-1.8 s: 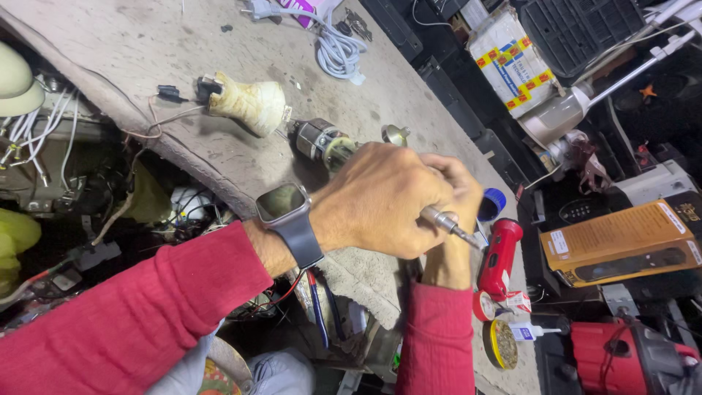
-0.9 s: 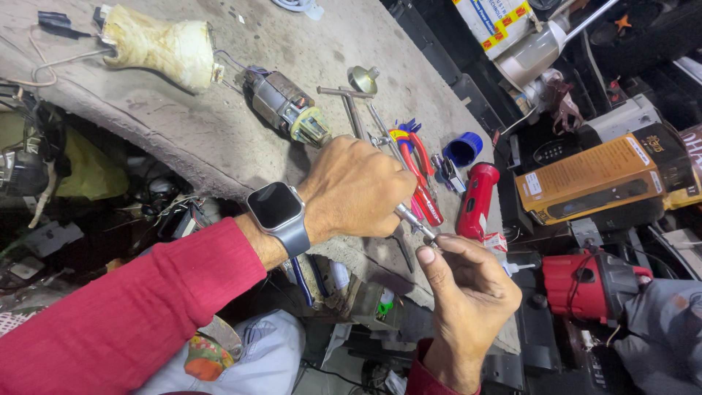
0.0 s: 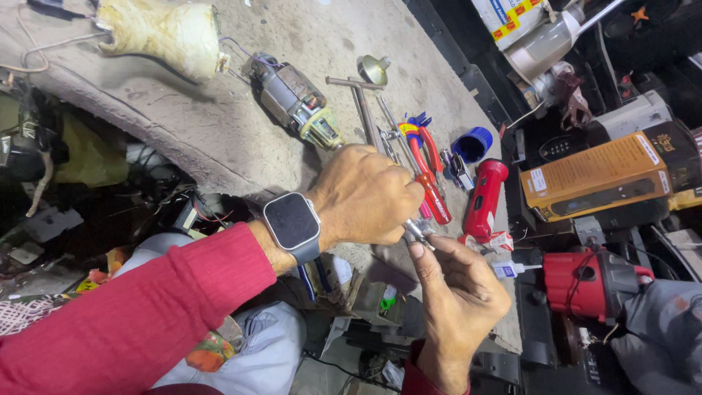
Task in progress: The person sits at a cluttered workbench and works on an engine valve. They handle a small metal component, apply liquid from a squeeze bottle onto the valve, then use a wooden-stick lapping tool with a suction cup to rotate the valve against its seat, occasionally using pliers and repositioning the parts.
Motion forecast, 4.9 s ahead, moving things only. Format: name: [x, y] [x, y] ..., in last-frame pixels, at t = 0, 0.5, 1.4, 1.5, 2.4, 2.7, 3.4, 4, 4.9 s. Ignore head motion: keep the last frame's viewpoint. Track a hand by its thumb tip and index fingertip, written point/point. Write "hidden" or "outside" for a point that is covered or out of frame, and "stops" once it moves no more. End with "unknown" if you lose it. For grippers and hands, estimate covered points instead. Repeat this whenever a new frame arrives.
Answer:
left hand: [398, 214]/[394, 204] [394, 214]/[393, 206] [384, 228]/[378, 223] stops
right hand: [419, 249]/[437, 235] [418, 257]/[433, 239] [404, 256]/[416, 248] [402, 257]/[415, 249] [403, 258]/[413, 247] [400, 258]/[414, 243] [402, 256]/[411, 245] [401, 250]/[411, 245] [399, 245]/[410, 248]

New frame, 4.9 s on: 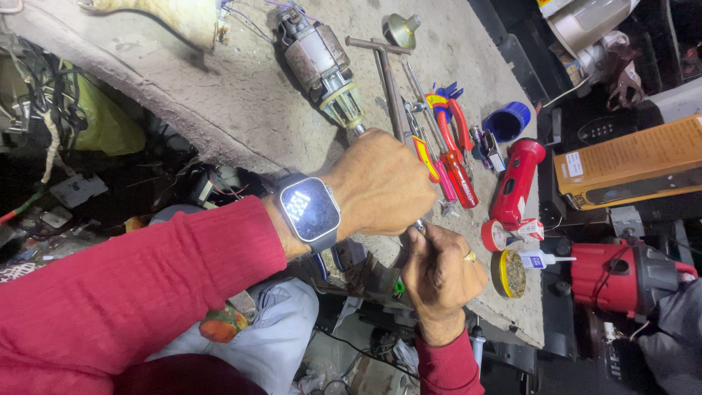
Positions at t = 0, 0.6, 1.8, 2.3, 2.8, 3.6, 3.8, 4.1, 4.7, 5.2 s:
hand blender motor with metal shaft and wired cream housing: [322, 68] [323, 70] [324, 69] [321, 68] [320, 70] [313, 44] [307, 31] [262, 35] [270, 32] [274, 45]
red-handled long-nose pliers: [454, 128] [454, 128] [454, 128] [454, 128] [454, 128] [469, 153] [472, 156] [537, 122] [492, 110] [651, 24]
left hand: [405, 205]/[395, 201] [399, 205]/[395, 202] [401, 207]/[394, 202] [402, 210]/[394, 205] [394, 207]/[391, 200] [484, 185]/[446, 141] [616, 103]/[490, 88] outside/[511, 4] outside outside
right hand: [419, 228]/[430, 231] [425, 242]/[436, 232] [420, 235]/[428, 231] [416, 232]/[428, 236] [428, 242]/[445, 222] [467, 172]/[465, 160] [482, 164]/[490, 154] [550, 137]/[594, 129] [478, 96]/[474, 97] [612, 27]/[635, 1]

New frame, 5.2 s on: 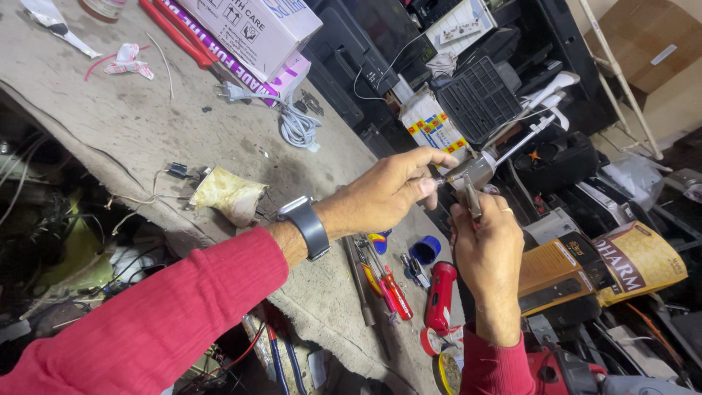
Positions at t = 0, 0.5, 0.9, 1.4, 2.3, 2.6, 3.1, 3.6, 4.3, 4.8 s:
hand blender motor with metal shaft and wired cream housing: [274, 211] [273, 209] [236, 194] [240, 194] [427, 165] [337, 216] [419, 180] [430, 182] [445, 174] [452, 178]
red-handled long-nose pliers: [473, 206] [467, 208] [467, 223] [479, 225] [474, 213] [503, 203] [488, 225] [495, 240] [493, 232] [503, 233]
left hand: [433, 183]/[455, 163] [439, 185]/[461, 175] [468, 158]/[467, 193] [456, 143]/[468, 184] [448, 145]/[464, 174] [449, 112]/[460, 158] [437, 126]/[447, 143] [429, 168]/[436, 169] [430, 170]/[441, 167] [434, 172]/[446, 173]
right hand: [458, 206]/[465, 195] [449, 210]/[466, 213] [438, 238]/[469, 223] [458, 258]/[460, 231] [466, 261]/[458, 209] [497, 256]/[485, 214] [483, 269]/[478, 233] [483, 285]/[497, 260] [486, 259]/[510, 236] [508, 268]/[535, 239]

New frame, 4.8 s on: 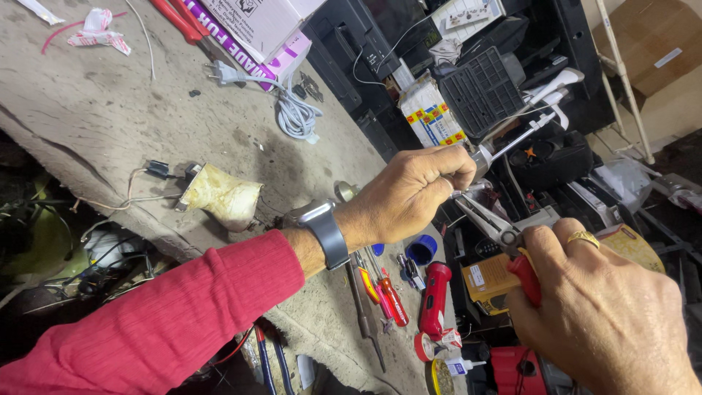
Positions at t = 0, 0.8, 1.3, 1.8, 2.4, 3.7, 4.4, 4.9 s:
hand blender motor with metal shaft and wired cream housing: [466, 190] [312, 236] [306, 250] [287, 230] [289, 232] [279, 231] [283, 232] [274, 235]
red-handled long-nose pliers: [514, 250] [468, 329] [416, 319] [414, 318] [418, 322] [416, 332] stops
left hand: [446, 181]/[460, 183] [476, 265]/[445, 257] [397, 354]/[393, 339] [362, 340]/[357, 322] [351, 376]/[347, 336] [341, 387]/[326, 351] [342, 380]/[326, 346] [328, 368]/[324, 350]
right hand: [516, 287]/[547, 258] [454, 339]/[469, 317] [402, 317]/[424, 314] [383, 328]/[387, 326] [386, 332]/[393, 324] [407, 336]/[417, 329] [416, 315]/[417, 298] [350, 304]/[374, 287]

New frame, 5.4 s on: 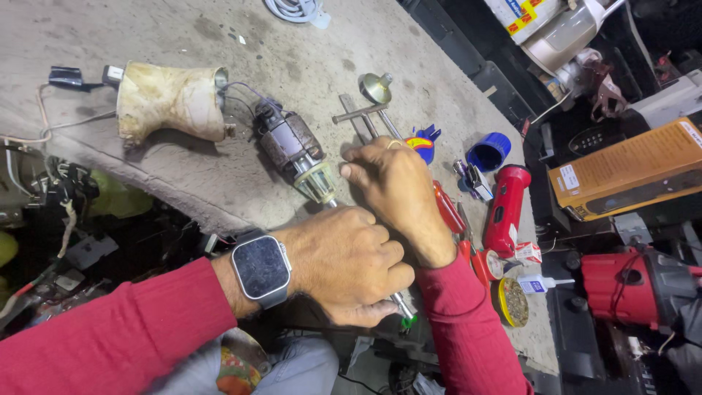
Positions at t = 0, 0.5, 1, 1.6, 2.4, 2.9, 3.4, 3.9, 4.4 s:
small pink screwdriver: [433, 214] [433, 214] [433, 214] [433, 214] [433, 214] [433, 214] [433, 214] [425, 205] [455, 265]
flat metal file: [355, 123] [384, 170] stops
metal T-handle socket wrench: [371, 128] [395, 173] stops
left hand: [386, 311]/[374, 277] [412, 278]/[395, 255] [405, 273]/[391, 255] [400, 264]/[391, 255] [399, 260]/[395, 253] [397, 260]/[394, 253] [411, 289]/[396, 261] [400, 283]/[386, 262] [395, 289]/[387, 258]
right hand: [348, 168]/[353, 154] [466, 281]/[466, 271] [440, 290]/[443, 281] [437, 290]/[446, 280] [416, 285]/[439, 261] [422, 276]/[437, 263] [459, 284]/[473, 264] [427, 205]/[423, 190] [454, 272]/[451, 251]

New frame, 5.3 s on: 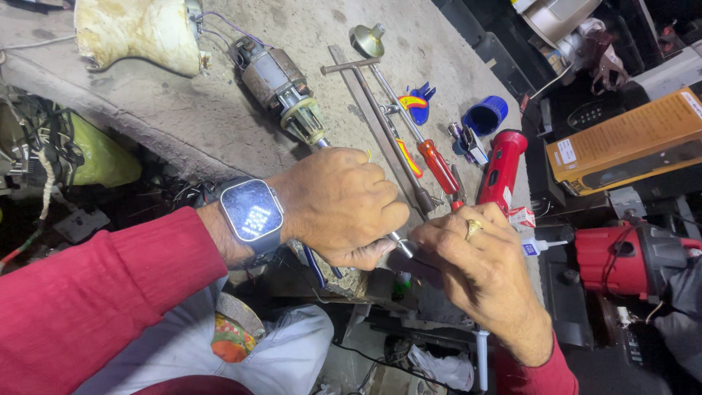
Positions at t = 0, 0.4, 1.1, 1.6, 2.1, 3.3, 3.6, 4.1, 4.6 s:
hand blender motor with metal shaft and wired cream housing: [282, 89] [281, 87] [278, 85] [279, 86] [278, 78] [274, 64] stops
small pink screwdriver: [422, 248] [413, 247] [420, 245] [424, 240] hidden [497, 107] [503, 109] [494, 116] [511, 130]
left hand: [384, 253]/[369, 219] [382, 247]/[371, 222] [382, 247]/[370, 217] [389, 245]/[381, 214] [425, 178]/[453, 152] [480, 89]/[477, 71] [480, 97]/[479, 73] [477, 106]/[479, 84] [476, 107]/[490, 80]
right hand: [438, 253]/[419, 236] [428, 256]/[406, 232] [428, 248]/[417, 235] [419, 240]/[415, 227] [466, 201]/[469, 174] [499, 117]/[506, 99] [503, 126]/[517, 108] [491, 127]/[502, 118] [505, 144]/[515, 131]

